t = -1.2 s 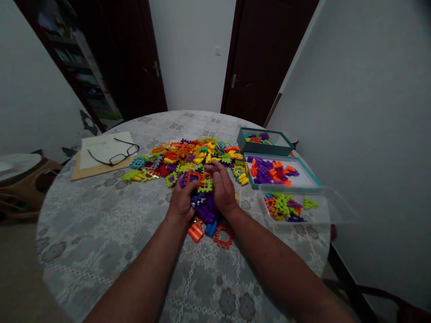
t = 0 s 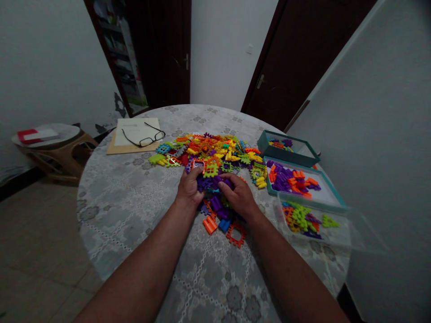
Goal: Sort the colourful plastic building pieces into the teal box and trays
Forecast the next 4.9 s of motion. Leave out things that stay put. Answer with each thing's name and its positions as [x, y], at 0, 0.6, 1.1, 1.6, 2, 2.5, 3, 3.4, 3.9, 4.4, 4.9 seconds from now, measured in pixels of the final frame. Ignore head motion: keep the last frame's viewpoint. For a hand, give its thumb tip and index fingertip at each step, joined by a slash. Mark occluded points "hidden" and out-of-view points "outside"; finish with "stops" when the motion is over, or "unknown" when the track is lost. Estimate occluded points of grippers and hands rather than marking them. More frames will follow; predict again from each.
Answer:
purple ribbed tube piece: [224, 182] [223, 181] [276, 165] hidden hidden hidden hidden hidden hidden hidden hidden
purple ribbed tube piece: hidden hidden [221, 182] [226, 187] [229, 191] [283, 175] hidden hidden hidden hidden hidden
orange window square piece: hidden hidden hidden hidden [228, 170] [232, 174] [242, 180] [247, 185] [255, 187] [284, 148] hidden
lime green lattice square piece: [211, 169] [213, 170] [216, 169] [220, 173] [224, 177] [228, 181] [235, 189] [239, 195] [238, 195] [235, 191] [233, 189]
orange square frame piece: [195, 167] [199, 167] [202, 166] [206, 168] [211, 171] [216, 172] [223, 176] [228, 181] [227, 181] [225, 178] [224, 177]
left hand: [207, 168]/[200, 162] [207, 169]/[203, 163] [210, 169]/[206, 163] [215, 171]/[211, 167] [219, 173]/[213, 168] [222, 176]/[217, 169] [229, 181]/[225, 170] [233, 186]/[230, 171] [234, 187]/[231, 178] [231, 183]/[226, 175] [231, 180]/[226, 173]
right hand: [222, 183]/[219, 179] [220, 179]/[218, 177] [277, 163]/[272, 163] [276, 168]/[274, 165] [233, 191]/[229, 190] [286, 176]/[284, 174] [267, 180]/[263, 178] [252, 188]/[251, 181] [262, 185]/[261, 179] [290, 152]/[290, 151] [242, 186]/[238, 181]

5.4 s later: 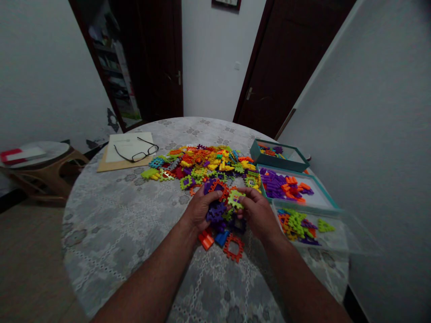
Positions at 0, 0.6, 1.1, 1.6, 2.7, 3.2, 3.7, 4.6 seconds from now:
lime green lattice square piece: [235, 199] [252, 187] hidden hidden hidden hidden hidden hidden
orange square frame piece: [219, 188] [219, 187] [222, 190] [232, 188] hidden hidden hidden hidden
solid purple square piece: hidden hidden hidden [217, 195] [219, 189] [230, 185] [238, 195] [273, 145]
left hand: [224, 192]/[218, 184] [224, 191]/[215, 185] [227, 193]/[219, 187] [222, 185]/[221, 186] [212, 179]/[226, 191] [213, 180]/[225, 188] [212, 179]/[223, 185] [226, 192]/[224, 186]
right hand: [238, 197]/[238, 190] [255, 190]/[254, 186] [260, 168]/[258, 165] [236, 186]/[236, 180] [222, 194]/[222, 186] [236, 187]/[238, 182] [245, 194]/[246, 190] [274, 152]/[275, 149]

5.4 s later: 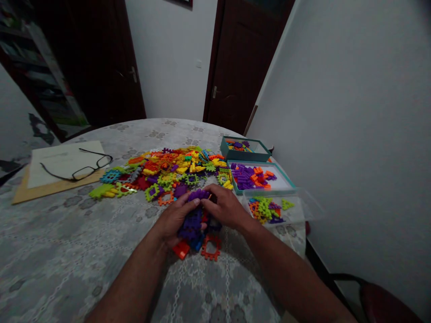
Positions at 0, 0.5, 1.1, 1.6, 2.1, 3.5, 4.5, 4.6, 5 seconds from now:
purple ribbed tube piece: [199, 195] [254, 174] hidden hidden hidden hidden hidden hidden hidden
purple lattice square piece: [191, 225] [190, 217] [188, 212] [193, 209] [192, 209] [203, 203] hidden hidden hidden
purple ribbed tube piece: hidden [189, 194] [183, 191] [184, 191] [183, 192] [189, 195] [191, 195] [193, 195] [203, 195]
left hand: [203, 202]/[202, 194] [194, 199]/[195, 190] [189, 195]/[188, 188] [189, 194]/[187, 187] [190, 193]/[188, 187] [195, 200]/[196, 192] [198, 198]/[198, 192] [201, 198]/[201, 191] [206, 201]/[205, 192]
right hand: [203, 202]/[199, 197] [258, 176]/[255, 172] [221, 198]/[217, 193] [195, 223]/[196, 205] [197, 220]/[196, 209] [210, 205]/[211, 200] [224, 162]/[223, 162] [210, 178]/[208, 177] [209, 192]/[204, 188]

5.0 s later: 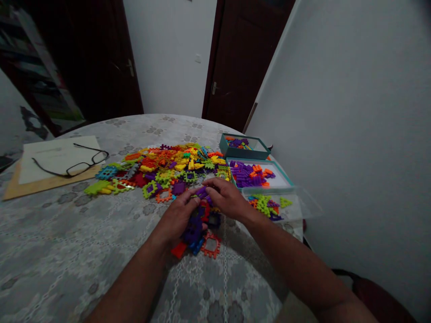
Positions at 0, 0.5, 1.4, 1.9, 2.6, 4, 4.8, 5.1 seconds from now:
purple ribbed tube piece: [201, 192] [254, 169] hidden hidden hidden hidden hidden hidden
purple window square piece: [193, 231] [189, 223] [189, 221] [192, 216] hidden hidden hidden hidden
purple square frame piece: hidden hidden hidden [182, 198] [194, 197] [218, 184] hidden hidden
solid lime green square piece: hidden hidden hidden hidden [191, 211] [194, 204] [191, 199] [192, 199]
left hand: [204, 198]/[203, 189] [196, 202]/[195, 190] [193, 196]/[191, 189] [189, 194]/[188, 188] [193, 197]/[191, 186] [196, 201]/[196, 192] [191, 193]/[191, 194] [194, 193]/[194, 194]
right hand: [208, 189]/[202, 185] [256, 167]/[256, 167] [221, 205]/[220, 203] [193, 221]/[200, 216] [236, 160]/[237, 160] [221, 182]/[222, 175] [231, 162]/[229, 161] [205, 201]/[203, 194]

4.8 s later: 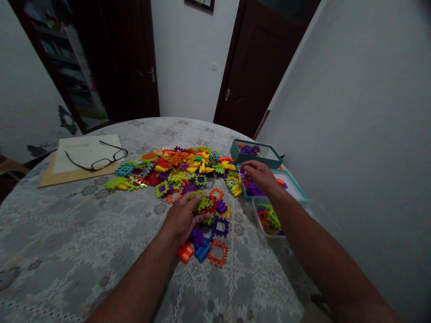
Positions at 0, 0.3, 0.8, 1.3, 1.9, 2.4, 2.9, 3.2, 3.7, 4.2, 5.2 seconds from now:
red square piece: [211, 204] [212, 203] [222, 199] [252, 148] hidden hidden hidden hidden hidden hidden hidden
solid lime green square piece: [201, 202] [203, 202] [200, 198] [199, 200] [212, 205] [236, 168] hidden hidden hidden hidden hidden
purple ribbed tube piece: [221, 207] [221, 207] [221, 207] [221, 207] [221, 207] [221, 207] [221, 207] [221, 207] [221, 207] [219, 201] [214, 198]
orange ribbed tube piece: [185, 253] [185, 253] [185, 253] [185, 253] [185, 253] [185, 253] [185, 253] [185, 253] [181, 240] [168, 276] [168, 276]
left hand: [202, 196]/[202, 197] [205, 197]/[205, 197] [202, 194]/[200, 197] [201, 205]/[201, 194] [212, 203]/[208, 196] [201, 195]/[199, 197] [195, 192]/[194, 195] [188, 193]/[189, 193] [186, 192]/[186, 193] [169, 189]/[166, 182] [191, 200]/[186, 194]
right hand: [243, 168]/[241, 167] [215, 205]/[214, 198] [226, 199]/[225, 192] [255, 151]/[257, 145] [220, 205]/[215, 195] [243, 167]/[242, 168] [226, 198]/[220, 196] [214, 262]/[221, 221] [187, 243]/[189, 216] [217, 212]/[223, 195] [212, 200]/[212, 192]

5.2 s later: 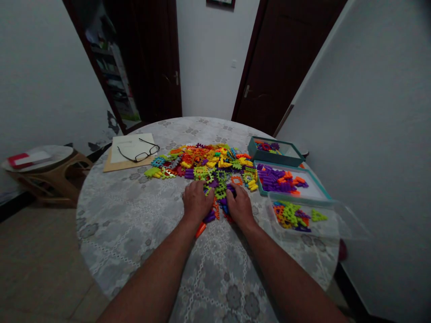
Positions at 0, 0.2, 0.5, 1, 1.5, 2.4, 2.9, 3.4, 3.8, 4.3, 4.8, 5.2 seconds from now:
purple ribbed tube piece: [230, 188] [231, 188] [232, 187] [221, 187] [213, 182] [220, 175] [220, 178] [219, 178] [227, 176] [226, 178] [229, 173] [278, 172]
handful of green and purple pieces: hidden hidden [207, 191] [208, 187] [205, 185] [209, 180] [209, 181] [207, 181] [199, 178] [201, 180] [205, 178] [206, 180]
blue ribbed tube piece: hidden [224, 211] [219, 212] hidden hidden hidden hidden hidden [209, 203] [209, 203] [209, 203] hidden
left hand: [210, 189]/[206, 184] [210, 189]/[205, 183] [208, 189]/[205, 184] [212, 186]/[208, 184] [217, 185]/[208, 181] [220, 179]/[211, 174] [218, 184]/[212, 175] [216, 183]/[210, 175] [211, 178]/[202, 170] [204, 178]/[198, 169] [211, 179]/[204, 167] [213, 183]/[207, 168]
right hand: [229, 191]/[229, 184] [231, 190]/[229, 185] [236, 189]/[234, 184] [227, 189]/[224, 184] [219, 182]/[218, 181] [226, 178]/[222, 176] [224, 180]/[223, 178] [224, 180]/[223, 178] [231, 178]/[233, 171] [231, 177]/[230, 174] [233, 172]/[233, 171] [279, 171]/[278, 169]

